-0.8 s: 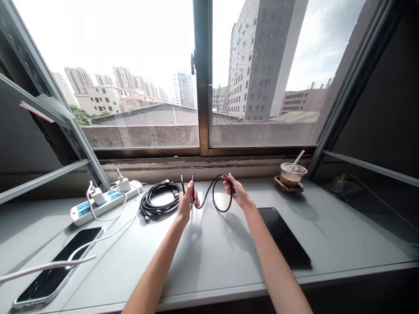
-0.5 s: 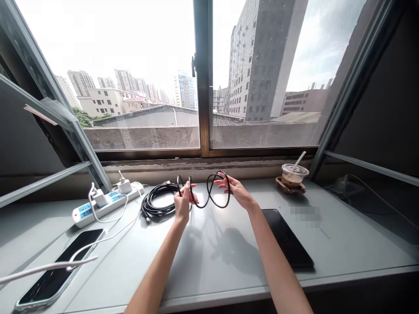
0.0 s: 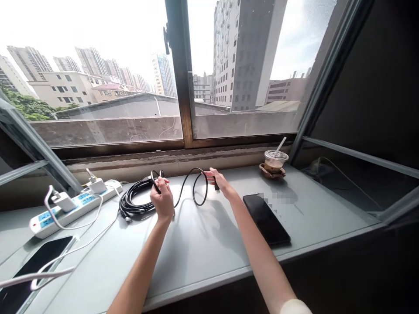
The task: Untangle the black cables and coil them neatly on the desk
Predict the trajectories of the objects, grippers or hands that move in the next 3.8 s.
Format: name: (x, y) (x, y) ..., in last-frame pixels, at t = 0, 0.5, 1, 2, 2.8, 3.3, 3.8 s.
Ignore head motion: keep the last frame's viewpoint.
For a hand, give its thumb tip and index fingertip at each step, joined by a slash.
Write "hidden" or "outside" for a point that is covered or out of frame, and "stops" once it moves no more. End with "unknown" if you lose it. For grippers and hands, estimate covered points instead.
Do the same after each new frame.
black HDMI cable: (189, 185) (199, 192) (198, 182) (192, 181) (184, 148) (175, 136) (171, 148)
left hand: (160, 177)/(167, 185) (189, 186)/(189, 198) (206, 198)/(208, 193) (180, 178)/(181, 178) (134, 127)/(149, 132) (107, 120)/(130, 134) (162, 132)/(168, 145)
right hand: (209, 168)/(201, 173) (207, 170)/(203, 178) (196, 172)/(195, 166) (192, 177)/(191, 168) (221, 133)/(219, 146) (236, 122)/(225, 129) (183, 133)/(182, 130)

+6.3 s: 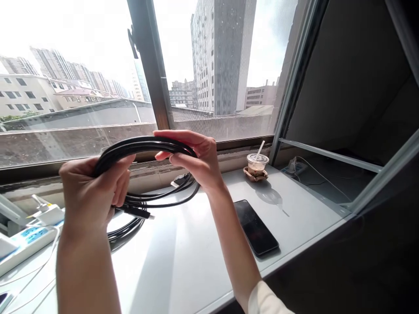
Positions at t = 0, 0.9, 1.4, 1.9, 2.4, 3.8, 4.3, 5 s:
black HDMI cable: (147, 170) (126, 147) (129, 160) (153, 169) (165, 167) (181, 201) stops
black HDMI cable: hidden hidden hidden hidden hidden (118, 218) (116, 204) (110, 174)
left hand: (139, 157)/(119, 183) (124, 143)/(97, 190) (80, 129)/(89, 185) (121, 135)/(104, 182) (145, 139)/(131, 164) unknown
right hand: (162, 154)/(147, 138) (164, 139)/(155, 146) (149, 155)/(142, 135) (158, 137)/(144, 131) (166, 140)/(161, 132) (184, 168)/(178, 166) (176, 168)/(171, 167) (143, 199)/(149, 177)

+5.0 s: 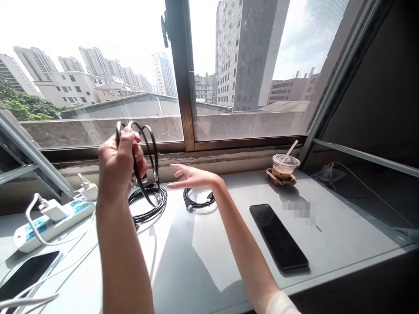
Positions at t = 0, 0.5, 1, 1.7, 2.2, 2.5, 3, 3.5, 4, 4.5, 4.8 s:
black HDMI cable: (141, 161) (163, 161) (165, 158) (180, 156) (171, 157) (177, 173) (176, 157) (184, 153) (198, 171) (211, 137) (201, 137)
left hand: (136, 126)/(138, 141) (161, 124)/(157, 145) unknown
right hand: (166, 189)/(171, 167) (164, 165)/(156, 146) (173, 149)/(154, 136) (242, 121)/(236, 123) (180, 155)/(171, 153) (196, 171)/(186, 174) (208, 131)/(207, 142) (195, 129)/(200, 121) (201, 146)/(191, 123) (235, 119)/(233, 114) (225, 122)/(224, 120)

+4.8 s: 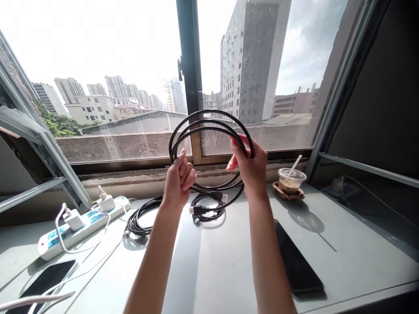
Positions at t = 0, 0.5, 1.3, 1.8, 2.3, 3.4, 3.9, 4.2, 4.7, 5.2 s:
black HDMI cable: (211, 154) (230, 145) (204, 138) (200, 157) (201, 158) (210, 173) (209, 175) (210, 173) (208, 182) (198, 183)
left hand: (187, 151)/(180, 175) (206, 168)/(209, 188) (207, 165)/(210, 179) (170, 150)/(164, 163) (152, 140)/(161, 161) (178, 165)/(188, 170) (185, 168)/(189, 176) (180, 155)/(187, 163) (195, 153)/(188, 173) (191, 178)/(191, 181)
right hand: (231, 142)/(230, 140) (243, 142)/(240, 134) (208, 161)/(203, 168) (205, 150)/(221, 123) (212, 146)/(213, 130) (213, 148)/(204, 138) (215, 156)/(204, 149) (214, 155)/(203, 143) (198, 166)/(198, 155) (210, 162)/(213, 160)

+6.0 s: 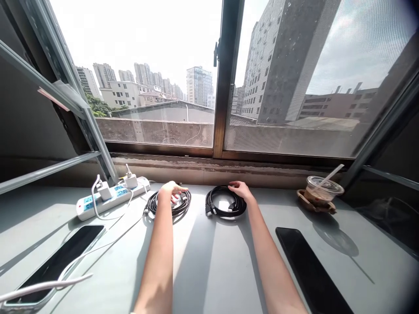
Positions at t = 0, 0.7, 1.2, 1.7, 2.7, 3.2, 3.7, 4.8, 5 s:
black HDMI cable: (169, 201) (169, 199) (162, 166) (202, 139) (242, 137) (236, 155) (225, 171) (247, 191) (271, 188)
left hand: (188, 189)/(181, 196) (186, 192)/(181, 196) (149, 145)/(160, 153) (185, 123)/(191, 134) (165, 121)/(166, 139) (210, 141)/(204, 126) (183, 138)/(168, 143) (187, 147)/(182, 150) (200, 159)/(197, 163)
right hand: (230, 183)/(230, 183) (236, 164)/(233, 162) (224, 166)/(220, 168) (191, 171)/(187, 164) (318, 121)/(294, 127) (281, 134)/(257, 140) (324, 141)/(308, 165) outside outside/(410, 144)

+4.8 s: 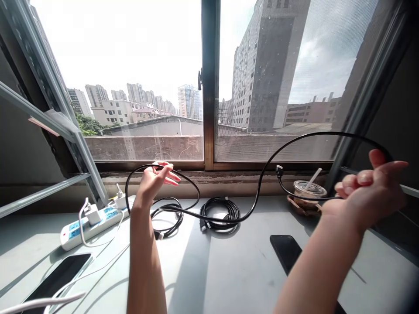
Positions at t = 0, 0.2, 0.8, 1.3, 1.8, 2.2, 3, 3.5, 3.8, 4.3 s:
black HDMI cable: (226, 205) (246, 200) (201, 202) (233, 194) (225, 190) (239, 193) (221, 179) (215, 183) (221, 185) (214, 184)
left hand: (177, 165)/(173, 167) (189, 175)/(187, 179) (221, 164)/(214, 191) (215, 176)/(208, 159) (207, 158)/(206, 180) (216, 171)/(213, 187) (212, 161)/(207, 166) (194, 153)/(191, 173) (200, 152)/(197, 174) (201, 166)/(198, 176)
right hand: (403, 161)/(364, 152) (380, 158)/(357, 152) (215, 202)/(213, 180) (247, 172)/(237, 168) (233, 176)/(232, 175) (243, 167)/(237, 152) (238, 160)/(240, 146) (229, 174)/(234, 185) (230, 165)/(222, 161) (228, 165)/(224, 157)

